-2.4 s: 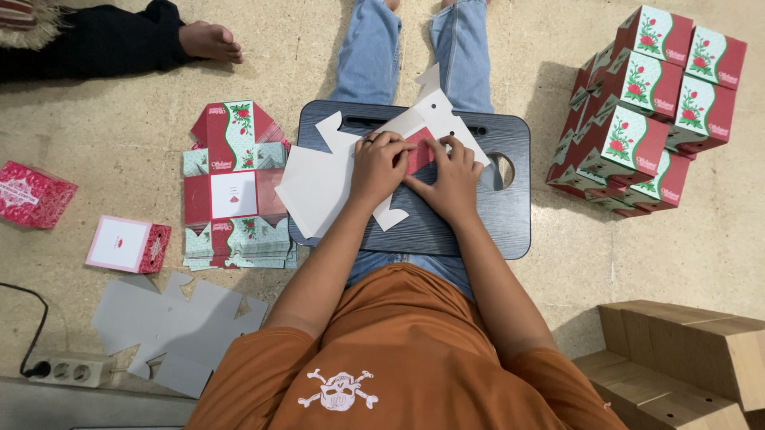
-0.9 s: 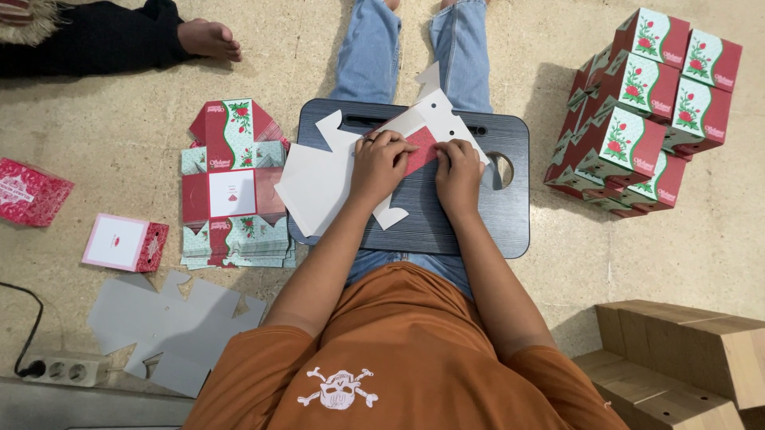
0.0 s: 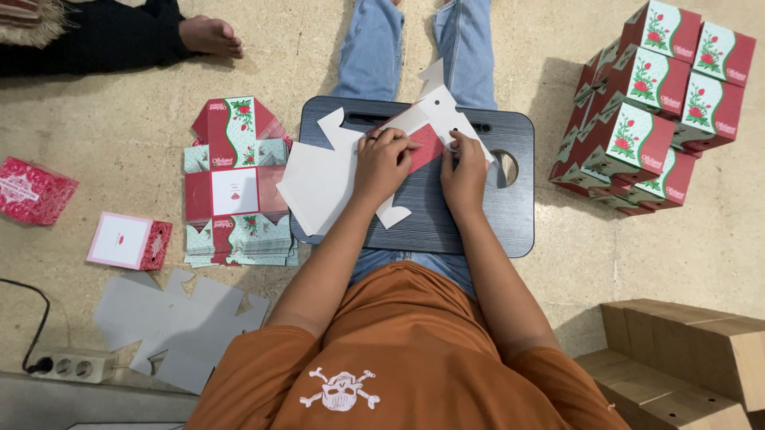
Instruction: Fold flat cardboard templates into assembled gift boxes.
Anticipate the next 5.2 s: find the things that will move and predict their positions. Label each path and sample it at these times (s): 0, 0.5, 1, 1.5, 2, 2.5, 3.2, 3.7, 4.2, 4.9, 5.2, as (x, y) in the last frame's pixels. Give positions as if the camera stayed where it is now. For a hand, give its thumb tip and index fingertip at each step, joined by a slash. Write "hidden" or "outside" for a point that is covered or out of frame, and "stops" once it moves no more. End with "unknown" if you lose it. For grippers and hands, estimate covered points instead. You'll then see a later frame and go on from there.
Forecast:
white, red and mint cardboard gift box template: (385, 143) (411, 133) (413, 131) stops
left hand: (407, 152)/(417, 149) (426, 132)/(445, 134) (396, 144)/(407, 135) (395, 144)/(407, 135) (396, 148)/(408, 134) (405, 141)/(405, 121) (404, 150)/(416, 135) stops
right hand: (446, 152)/(450, 134) (421, 165)/(427, 152) (445, 150)/(444, 150) (464, 151)/(461, 140) (435, 161)/(443, 132) (425, 168)/(413, 156) (425, 162)/(436, 154) (421, 157)/(436, 159) (410, 168)/(428, 168) (413, 165)/(429, 165) (430, 151)/(439, 161)

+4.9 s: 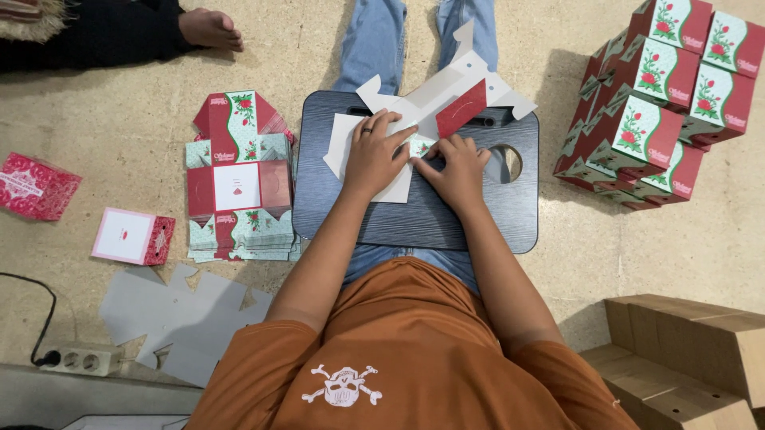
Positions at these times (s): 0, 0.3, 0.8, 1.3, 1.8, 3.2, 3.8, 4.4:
right hand: (415, 160)/(432, 160) (433, 146)/(442, 156) (416, 162)/(435, 164) (441, 143)/(450, 152) (424, 149)/(440, 159) (426, 154)/(441, 161) (425, 154)/(440, 161) (411, 172)/(413, 153)

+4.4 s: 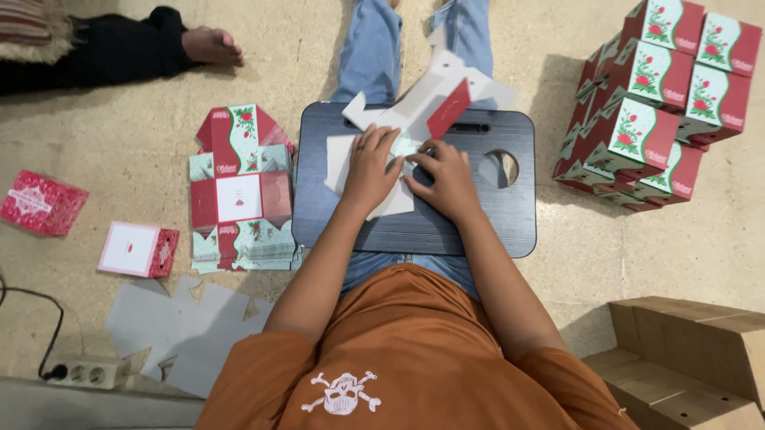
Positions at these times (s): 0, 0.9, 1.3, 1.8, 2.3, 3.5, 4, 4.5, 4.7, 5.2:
white, red and mint cardboard gift box template: (410, 129) (372, 137) (370, 128) (373, 129) (385, 142) stops
left hand: (401, 157)/(400, 131) (414, 191)/(392, 150) (404, 165)/(402, 138) (363, 131)/(371, 130) (373, 154)/(388, 140) (408, 157)/(412, 142) (400, 160)/(412, 143) stops
right hand: (406, 179)/(407, 160) (437, 159)/(431, 158) (412, 176)/(408, 165) (392, 195)/(400, 164) (425, 155)/(426, 152) (416, 163)/(419, 142) (407, 165)/(435, 119) (418, 158)/(439, 121) (408, 164)/(437, 122) (421, 158)/(442, 119)

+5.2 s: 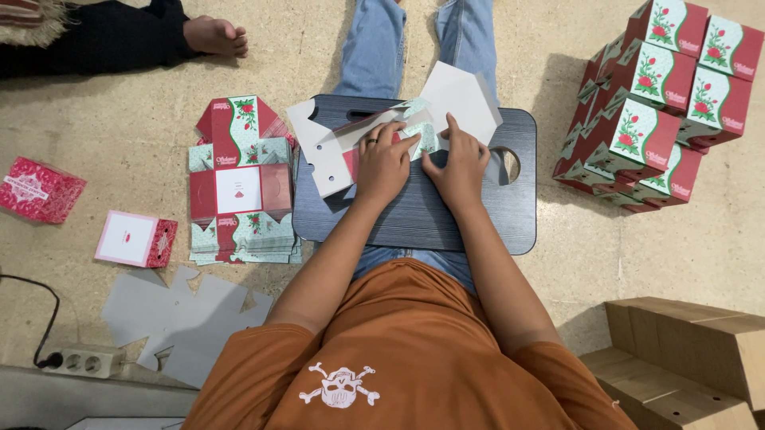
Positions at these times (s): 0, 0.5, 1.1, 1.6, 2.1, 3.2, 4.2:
right hand: (427, 154)/(450, 115) (440, 149)/(453, 117) (445, 149)/(450, 124) (421, 153)/(437, 130) (435, 153)/(442, 131) (419, 160)/(440, 125) (440, 152)/(445, 127)

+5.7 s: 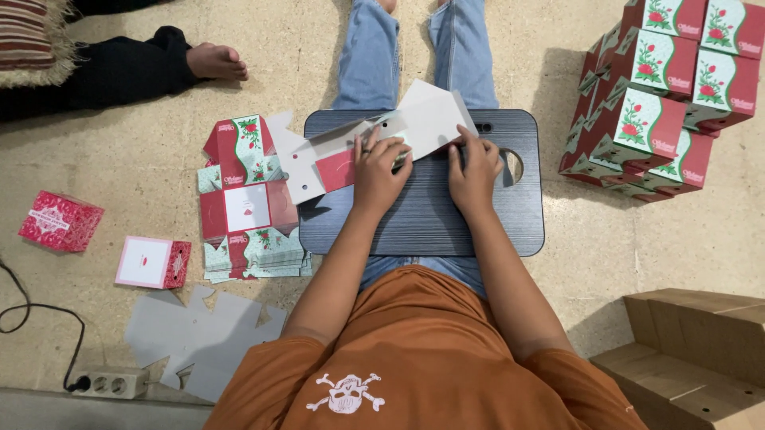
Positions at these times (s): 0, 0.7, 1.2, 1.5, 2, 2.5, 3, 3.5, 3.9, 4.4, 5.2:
left hand: (408, 156)/(408, 149) (418, 175)/(427, 158) (417, 165)/(427, 156) (416, 157)/(428, 147) (406, 156)/(428, 146) (409, 158)/(428, 147) (409, 158)/(428, 149) (409, 157)/(429, 146) (409, 158)/(428, 148) (421, 156)/(428, 147) (423, 157)/(427, 149)
right hand: (454, 150)/(457, 129) (441, 152)/(457, 134) (442, 151)/(442, 142) (433, 154)/(442, 140) (426, 158)/(443, 135) (429, 159)/(447, 128) (428, 160)/(452, 121) (438, 155)/(464, 110) (448, 150)/(463, 115) (442, 149)/(484, 109) (470, 138)/(510, 104)

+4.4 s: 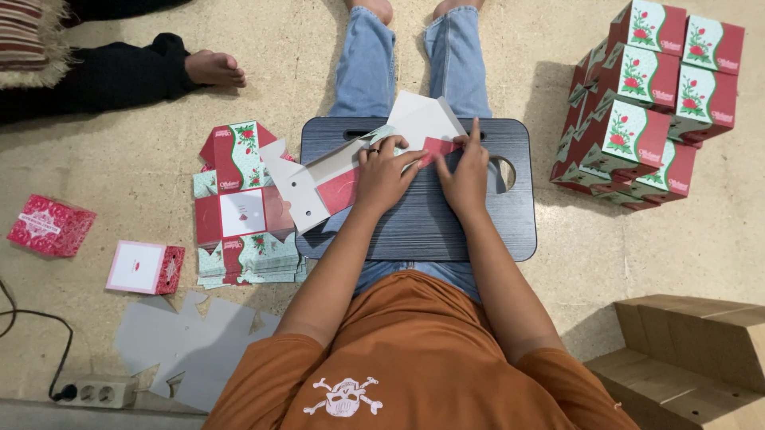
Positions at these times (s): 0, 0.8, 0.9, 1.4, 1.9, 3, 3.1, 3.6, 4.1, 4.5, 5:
white, red and mint cardboard gift box template: (362, 161) (362, 159) (361, 158) (360, 159) (353, 168) (342, 173) (342, 173) (341, 174) (332, 175) stops
left hand: (416, 163)/(423, 155) (419, 164)/(422, 156) (419, 164)/(422, 156) (416, 168)/(424, 159) (416, 163)/(412, 164) (391, 166)/(392, 157) (384, 166)/(390, 160) (394, 188)/(404, 177) (428, 184)/(427, 162) (428, 186)/(416, 151) (425, 186)/(414, 147)
right hand: (437, 157)/(478, 118) (464, 146)/(503, 114) (465, 146)/(499, 115) (457, 143)/(457, 144) (444, 150)/(445, 164) (427, 167)/(424, 150) (427, 170)/(423, 154) (430, 169)/(422, 162) (422, 180)/(424, 150) (422, 169)/(427, 136) (419, 154)/(433, 130)

